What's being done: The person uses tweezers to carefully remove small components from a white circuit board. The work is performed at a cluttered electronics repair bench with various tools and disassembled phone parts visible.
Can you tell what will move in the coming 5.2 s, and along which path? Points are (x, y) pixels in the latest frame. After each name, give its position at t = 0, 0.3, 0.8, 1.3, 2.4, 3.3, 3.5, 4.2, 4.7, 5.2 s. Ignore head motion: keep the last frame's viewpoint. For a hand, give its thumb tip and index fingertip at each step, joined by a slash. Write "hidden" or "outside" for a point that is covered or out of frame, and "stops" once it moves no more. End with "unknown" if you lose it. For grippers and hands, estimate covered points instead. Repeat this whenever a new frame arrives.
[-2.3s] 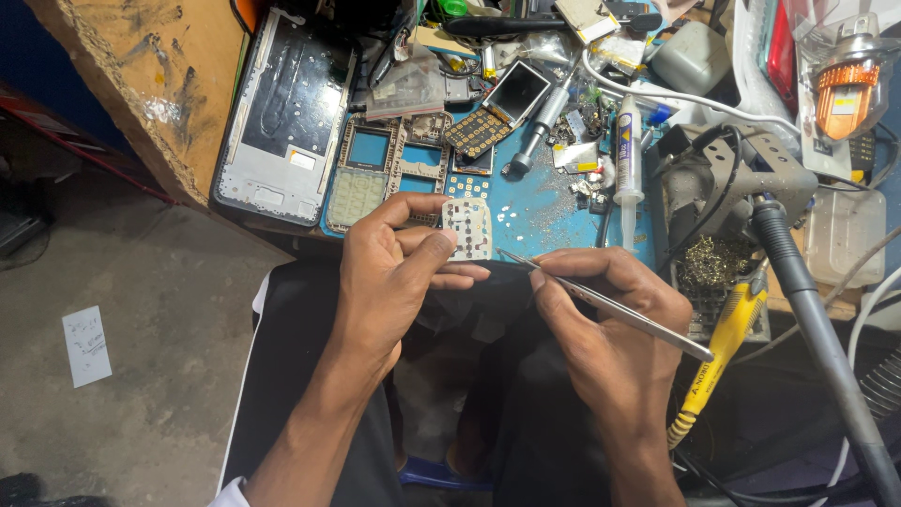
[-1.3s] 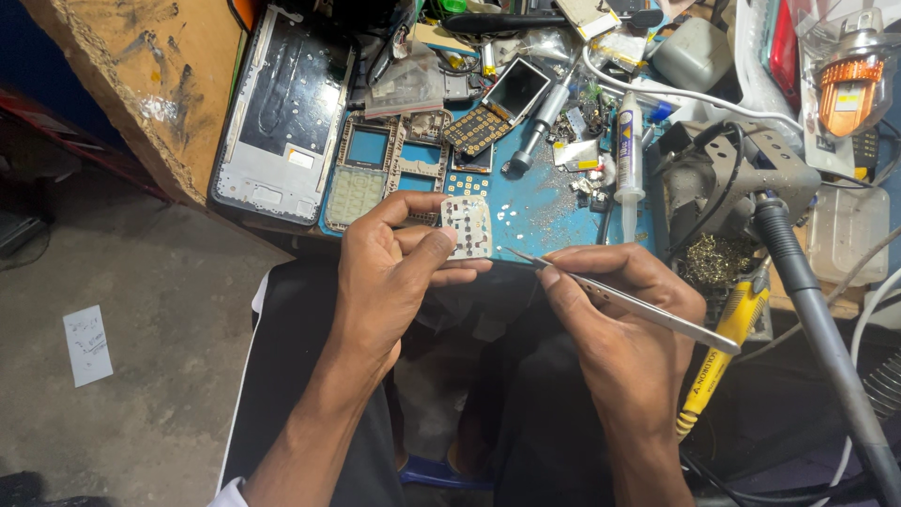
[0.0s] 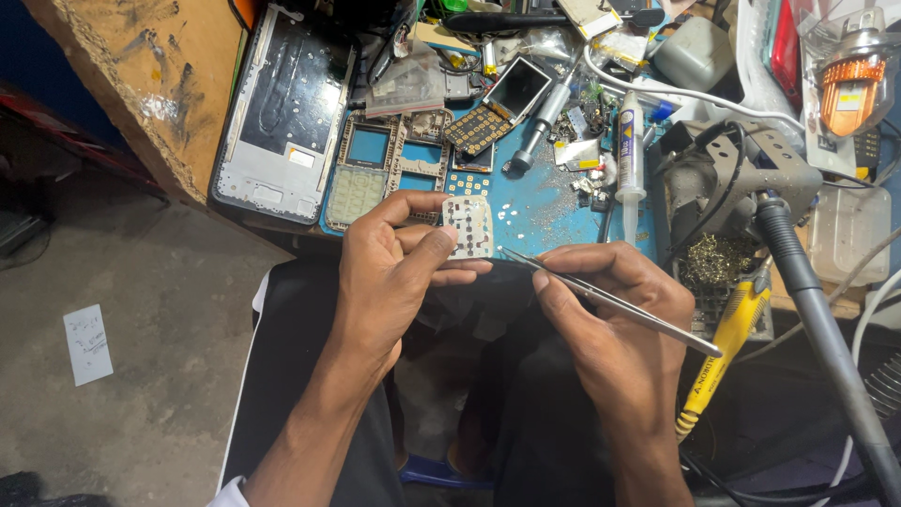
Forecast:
white keypad circuit sheet: (467, 227) (467, 227) (467, 229) (471, 228) (488, 237) stops
metal tweezers: (612, 301) (602, 306) (607, 305) (621, 311) (579, 319) (574, 323) (574, 323) (591, 311) (593, 299) (593, 298)
left hand: (452, 229)/(455, 201) (453, 229)/(454, 200) (452, 230)/(455, 202) (454, 229)/(457, 204) (465, 244)/(481, 207) (469, 241)/(485, 206) (467, 243)/(483, 207) (466, 243)/(481, 203) (472, 240)/(484, 200) (473, 240)/(487, 199)
right hand: (543, 277)/(551, 262) (537, 277)/(545, 266) (541, 276)/(549, 265) (551, 275)/(562, 265) (517, 286)/(529, 283) (511, 293)/(521, 288) (511, 295)/(520, 287) (523, 289)/(534, 272) (528, 278)/(540, 263) (527, 276)/(538, 263)

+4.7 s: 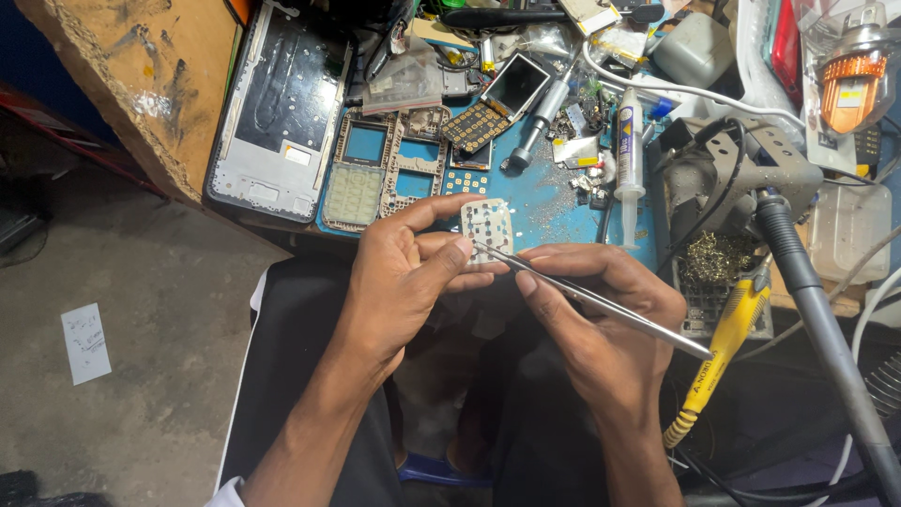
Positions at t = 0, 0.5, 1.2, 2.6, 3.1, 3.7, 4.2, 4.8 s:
white keypad circuit sheet: (487, 231) (490, 232) (492, 235) (501, 244) (497, 241) stops
left hand: (471, 239)/(483, 199) (471, 238)/(486, 197) (473, 242)/(490, 213) (480, 251)/(495, 236) stops
right hand: (527, 277)/(539, 262) (526, 275)/(537, 262) (538, 271)/(549, 258) (541, 267)/(551, 255) (536, 267)/(550, 254) (535, 269)/(548, 259) (540, 265)/(555, 251) (533, 267)/(546, 256)

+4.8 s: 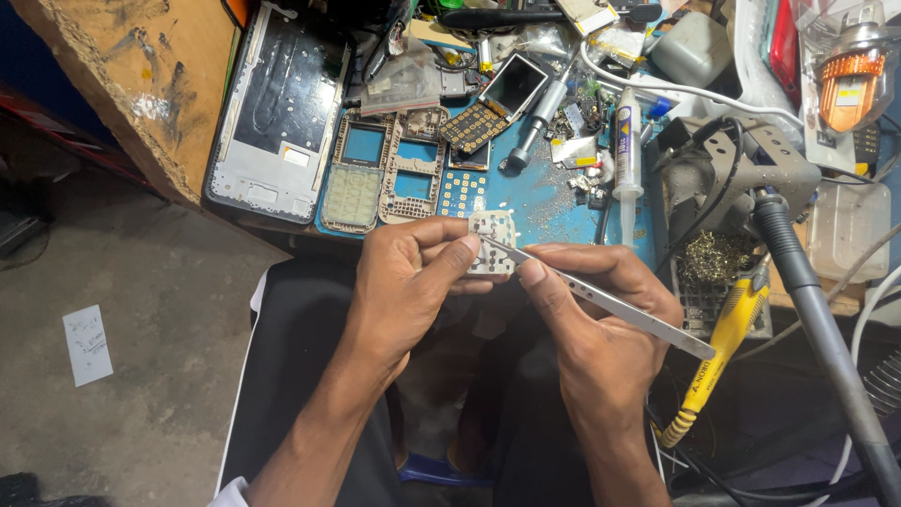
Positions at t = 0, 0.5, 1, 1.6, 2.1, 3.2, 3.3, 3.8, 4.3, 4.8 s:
white keypad circuit sheet: (491, 242) (495, 244) (495, 242) (496, 245) (491, 241) (498, 230) (503, 230) stops
left hand: (474, 238)/(491, 233) (477, 239)/(492, 230) (478, 244)/(493, 228) (479, 244)/(493, 231) (473, 239)/(492, 229) (420, 200)/(489, 219) (422, 201)/(494, 218) (427, 199)/(497, 209) stops

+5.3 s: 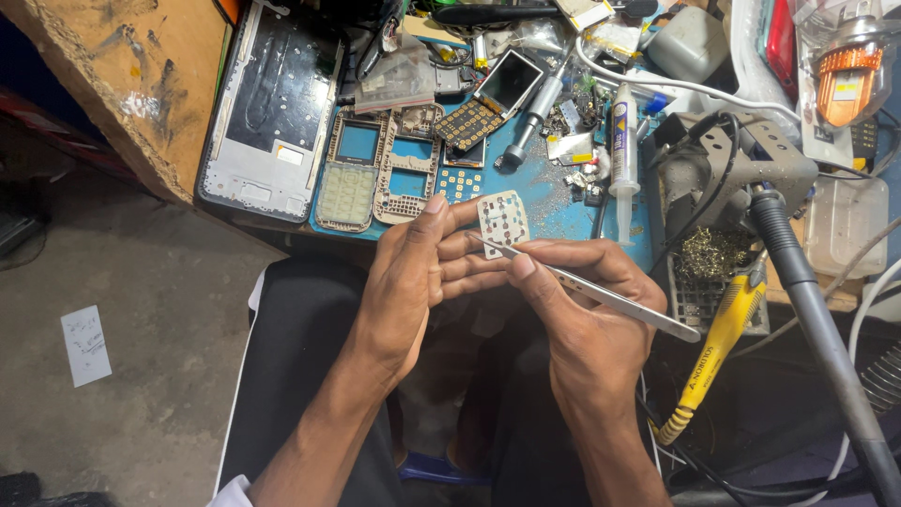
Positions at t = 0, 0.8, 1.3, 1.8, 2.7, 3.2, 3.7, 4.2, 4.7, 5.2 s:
white keypad circuit sheet: (504, 224) (498, 228) (500, 233) (496, 231) (498, 232) (499, 233) (498, 231) (494, 243) (495, 234) (499, 243)
metal tweezers: (584, 286) (609, 284) (606, 284) (604, 287) (603, 288) (602, 287) (608, 287) (622, 285) stops
left hand: (427, 195)/(496, 204) (480, 228)/(502, 221) (482, 232)/(503, 226) (478, 229)/(503, 224) (480, 232)/(503, 227) (480, 233)/(505, 227) (479, 233)/(502, 229) (481, 234)/(497, 240) stops
right hand: (525, 265)/(538, 252) (547, 260)/(563, 246) (539, 259)/(558, 248) (538, 261)/(558, 248) (536, 263)/(553, 251) (536, 261)/(553, 249) (543, 262)/(560, 250) (560, 259)/(578, 247) (559, 258)/(576, 247) (556, 250)/(575, 238)

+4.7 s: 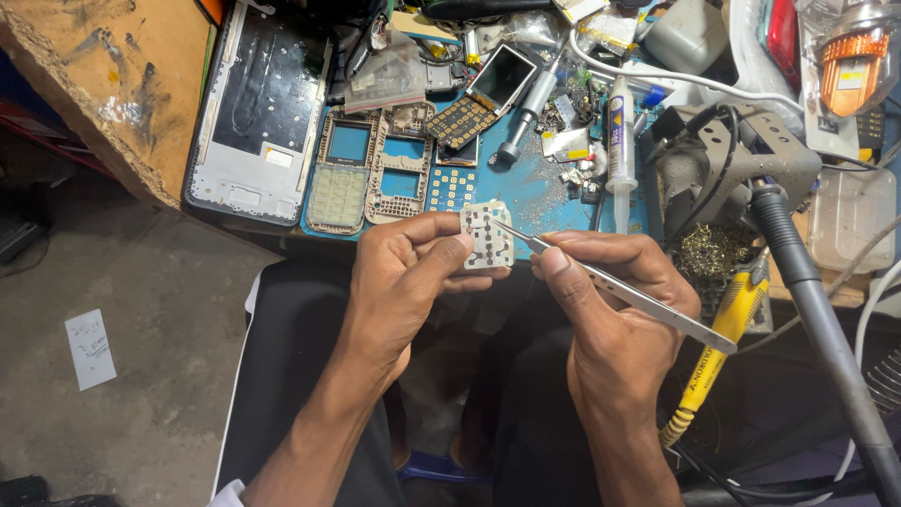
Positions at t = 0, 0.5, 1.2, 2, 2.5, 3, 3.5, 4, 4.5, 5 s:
white keypad circuit sheet: (487, 235) (491, 244) (502, 250) (504, 251) (489, 234) (491, 234) (489, 233) (446, 220) (456, 231) (458, 232)
metal tweezers: (615, 286) (615, 288) (605, 286) (606, 285) (622, 293) (595, 290) (594, 289) (635, 287) (629, 289) (627, 289)
left hand: (468, 236)/(490, 233) (471, 239)/(493, 239) (484, 237)/(508, 230) (487, 251)/(508, 233) (473, 236)/(494, 231) (474, 237)/(492, 230) (473, 236)/(491, 227) (424, 220)/(445, 200) (435, 229)/(453, 208) (437, 231)/(456, 211)
right hand: (552, 259)/(569, 247) (548, 251)/(567, 238) (537, 254)/(554, 239) (537, 255)/(556, 240) (547, 254)/(566, 246) (525, 264)/(540, 254) (527, 266)/(542, 256) (565, 249)/(589, 237) (555, 261)/(572, 249) (553, 263)/(567, 249)

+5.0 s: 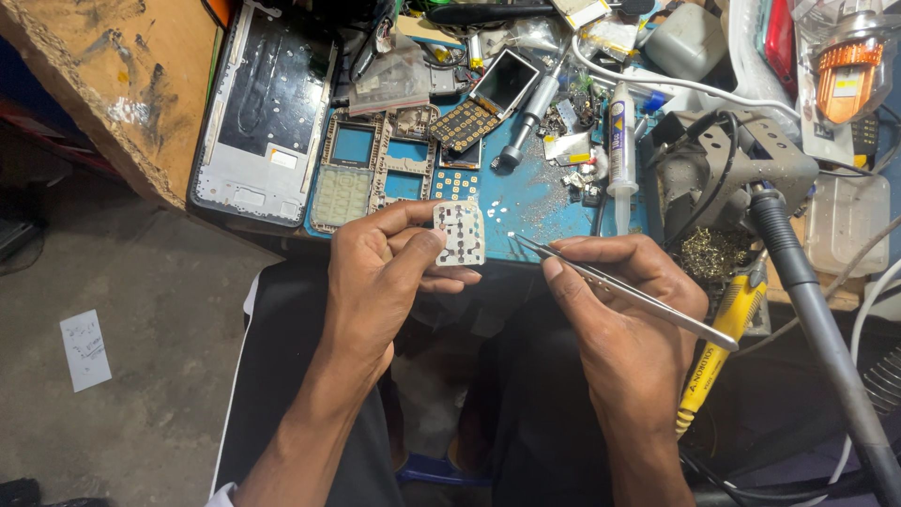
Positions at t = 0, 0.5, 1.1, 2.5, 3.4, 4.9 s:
metal tweezers: (626, 290) (620, 293) (623, 293) (600, 301) (611, 295) (611, 299)
right hand: (553, 264)/(567, 250) (552, 264)/(563, 253) (555, 263)/(565, 257) (538, 266)/(547, 257) (545, 263)/(555, 250) (545, 265)/(555, 257)

